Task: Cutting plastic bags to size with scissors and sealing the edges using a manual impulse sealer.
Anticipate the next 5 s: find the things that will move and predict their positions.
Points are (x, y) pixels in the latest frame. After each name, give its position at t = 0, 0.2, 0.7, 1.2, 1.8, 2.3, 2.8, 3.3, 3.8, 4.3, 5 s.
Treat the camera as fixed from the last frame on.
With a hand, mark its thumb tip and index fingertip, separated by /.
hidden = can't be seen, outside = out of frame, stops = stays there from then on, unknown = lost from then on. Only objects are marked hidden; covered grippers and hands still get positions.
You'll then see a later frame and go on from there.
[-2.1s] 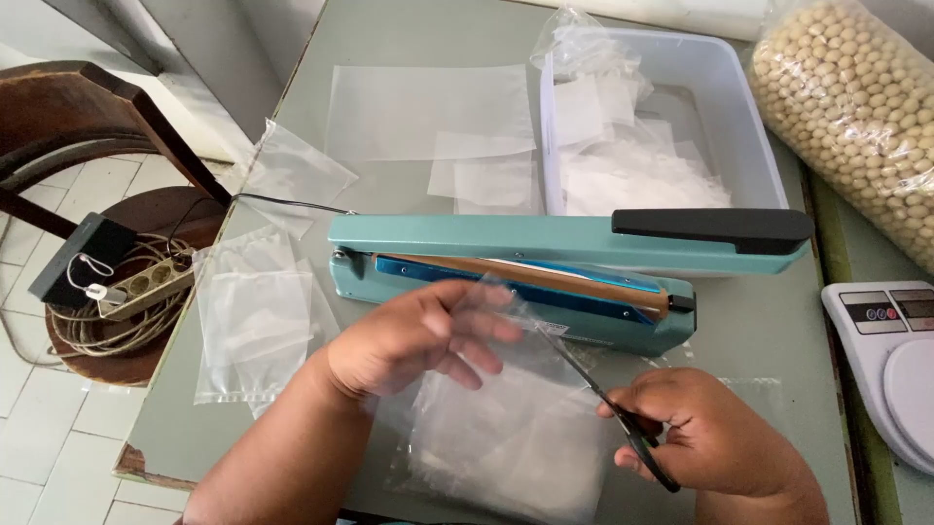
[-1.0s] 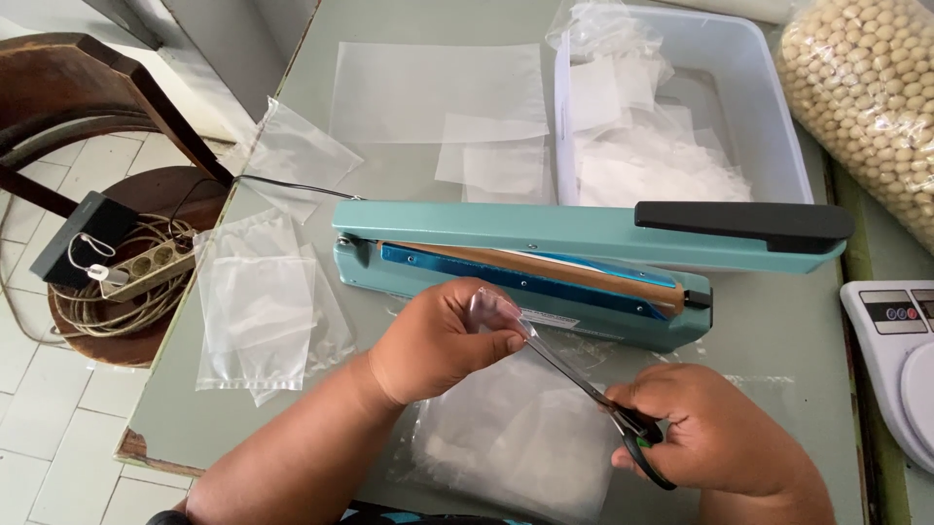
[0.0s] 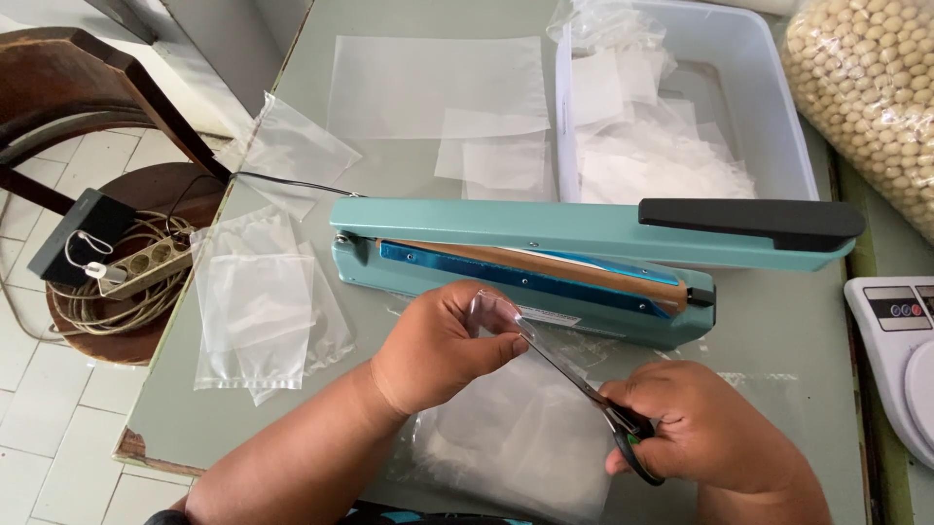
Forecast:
clear plastic bag: (511, 347) (513, 349) (513, 351) (513, 356) (517, 364) (515, 366) (515, 366) (518, 372) (520, 372) (523, 381) (525, 382)
left hand: (522, 340)/(514, 324) (528, 350)/(516, 330) (528, 354)/(521, 331) (530, 360)/(525, 326) (533, 359)/(540, 312) (532, 358)/(540, 312) (531, 361)/(539, 318) (536, 369)/(546, 315) (537, 370)/(546, 323) (542, 384)/(554, 335) (534, 361)/(547, 333)
right hand: (600, 466)/(624, 437) (602, 476)/(605, 430) (600, 475)/(610, 432) (596, 470)/(619, 439) (604, 475)/(587, 420) (601, 480)/(603, 435) (598, 479)/(599, 433) (595, 478)/(578, 417) (592, 471)/(576, 420) (590, 478)/(580, 432) (588, 469)/(568, 418)

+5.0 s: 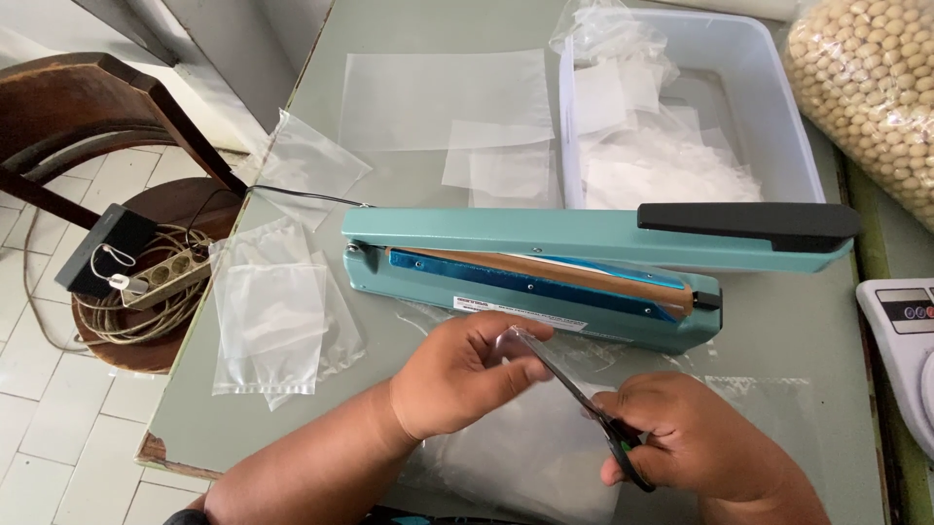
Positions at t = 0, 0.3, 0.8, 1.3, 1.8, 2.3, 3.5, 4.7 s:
black and green scissors: (597, 416) (596, 413) (596, 415) (597, 414) (597, 415) (598, 421) (594, 419) (643, 423)
clear plastic bag: (530, 385) (532, 398) (536, 408) (537, 410) (537, 413) (537, 420) (538, 422) (542, 369)
left hand: (539, 364)/(551, 337) (526, 346)/(519, 374) (535, 356)/(526, 386) (535, 357)/(526, 384) (540, 365)/(530, 389) (538, 373)/(533, 398) (540, 372)/(547, 395) (536, 368)/(512, 359)
right hand: (594, 472)/(574, 422) (594, 474)/(580, 424) (596, 477)/(580, 426) (592, 475)/(579, 430) (597, 472)/(580, 424) (605, 488)/(584, 433) (594, 479)/(584, 435) (695, 491)/(617, 446)

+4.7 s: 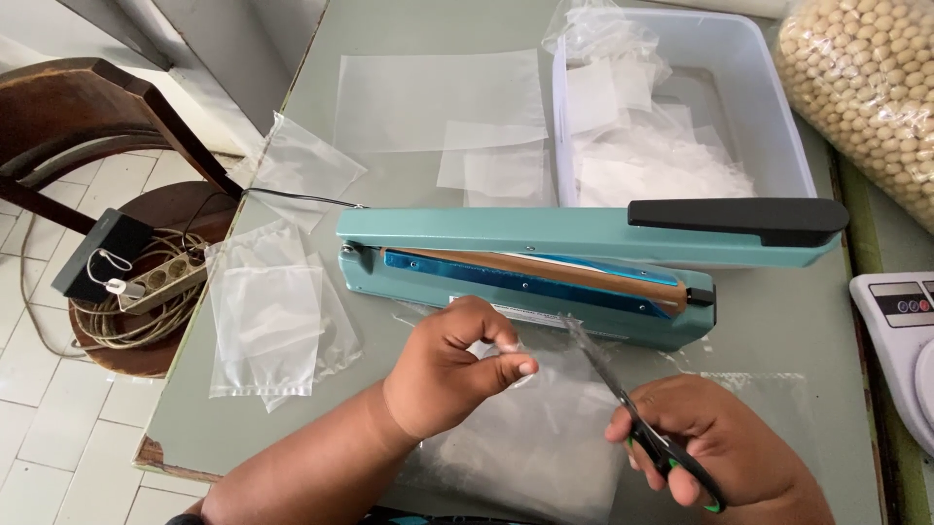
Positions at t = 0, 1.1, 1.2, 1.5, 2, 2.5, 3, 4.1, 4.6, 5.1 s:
black and green scissors: (636, 417) (632, 453) (632, 451) (634, 440) (625, 433) (617, 471) (625, 441) (640, 441) (633, 447) (629, 437)
clear plastic bag: (537, 365) (526, 314) (525, 314) (521, 313) (524, 313) (501, 351) (498, 384) (504, 374) (519, 348) (514, 341)
left hand: (531, 364)/(506, 356) (535, 356)/(501, 369) (531, 354)/(516, 369) (524, 350)/(521, 365) (532, 357)/(522, 372) (503, 400)/(487, 266) (516, 369)/(514, 344) (505, 343)/(485, 346) (525, 361)/(497, 339) (492, 335)/(496, 341)
right hand: (686, 482)/(612, 441) (711, 496)/(617, 491) (717, 492)/(620, 493) (722, 481)/(625, 490) (687, 468)/(611, 464) (648, 506)/(620, 474) (696, 481)/(622, 457) (701, 483)/(641, 430) (710, 496)/(606, 485) (714, 493)/(608, 476)

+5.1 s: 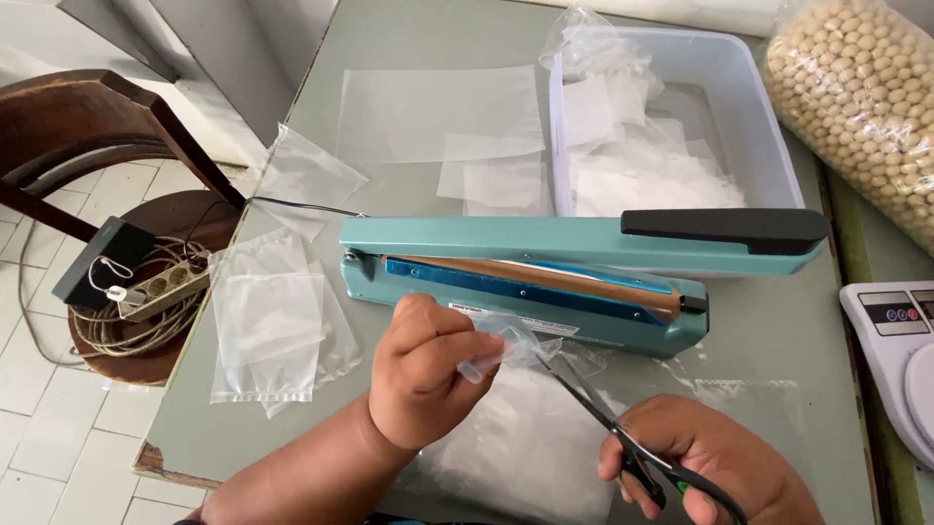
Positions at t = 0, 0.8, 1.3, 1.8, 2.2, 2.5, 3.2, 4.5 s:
black and green scissors: (622, 437) (608, 441) (608, 451) (612, 451) (605, 411) (614, 440) (608, 445) (597, 445)
clear plastic bag: (511, 346) (519, 345) (520, 341) (519, 335) (504, 329) (498, 327) (533, 420) (521, 440)
left hand: (490, 340)/(494, 345) (496, 344)/(511, 357) (519, 346)/(509, 359) (504, 340)/(509, 351) (531, 374)/(541, 376) (505, 422)/(499, 367) (522, 401)/(519, 362) (528, 398)/(523, 393)
right hand: (701, 487)/(603, 478) (689, 482)/(588, 490) (699, 491)/(599, 508) (701, 488)/(608, 509) (664, 439)/(581, 450) (685, 487)/(597, 466) (672, 484)/(584, 471) (671, 474)/(580, 484)

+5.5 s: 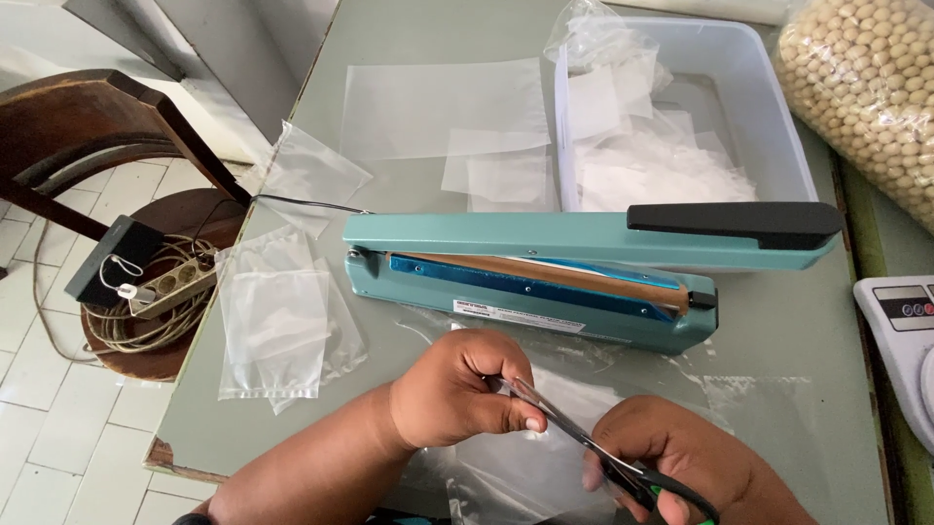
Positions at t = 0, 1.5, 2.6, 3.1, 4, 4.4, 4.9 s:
black and green scissors: (598, 452) (602, 453) (616, 440) (607, 393) (548, 428) stops
clear plastic bag: (525, 446) (526, 449) (538, 454) (520, 381) (538, 319) (539, 321) (540, 328)
left hand: (543, 427)/(535, 411) (536, 421)/(538, 403) (543, 410)/(544, 393) (470, 304)/(471, 309) (438, 281)/(447, 300) (444, 291)/(455, 300) (451, 287)/(461, 299)
right hand: (682, 480)/(586, 493) (676, 489)/(590, 492) (665, 490)/(605, 485) (598, 427)/(598, 371) (572, 416)/(562, 375) (584, 414)/(569, 393) (599, 389)/(585, 393)

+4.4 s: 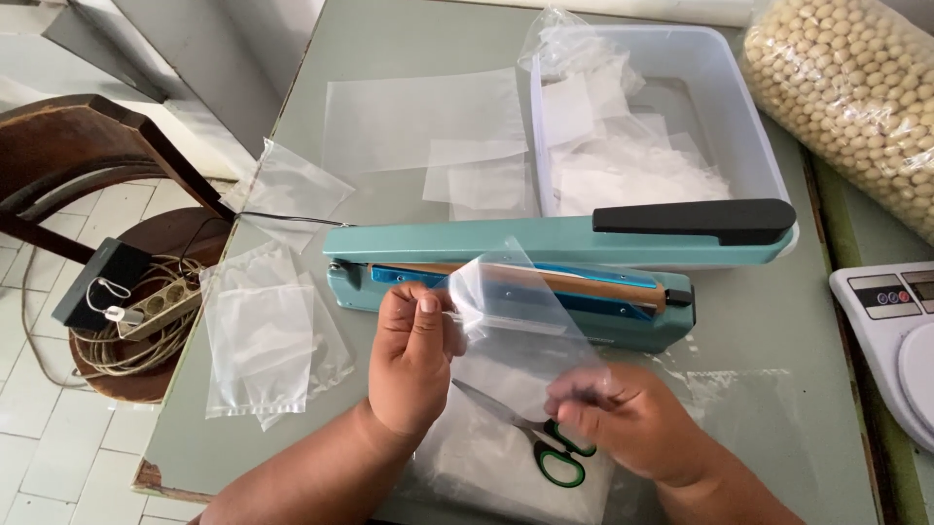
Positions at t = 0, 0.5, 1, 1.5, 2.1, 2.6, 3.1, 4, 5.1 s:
clear plastic bag: (518, 324) (519, 330) (526, 391) (527, 393) (543, 388) (542, 352) (538, 345) stops
left hand: (423, 298)/(434, 307) (430, 294)/(440, 305) (465, 333)/(448, 299) (501, 340)/(501, 349) (507, 344)/(527, 338) (502, 320)/(533, 328) (496, 318)/(532, 334) stops
right hand: (566, 413)/(551, 393) (579, 388)/(566, 393) (602, 398)/(591, 405) (588, 403)/(576, 369) (612, 361)/(608, 348) (597, 318)/(592, 342) (638, 338)/(644, 318) (624, 290)/(658, 238) (615, 291)/(652, 252)

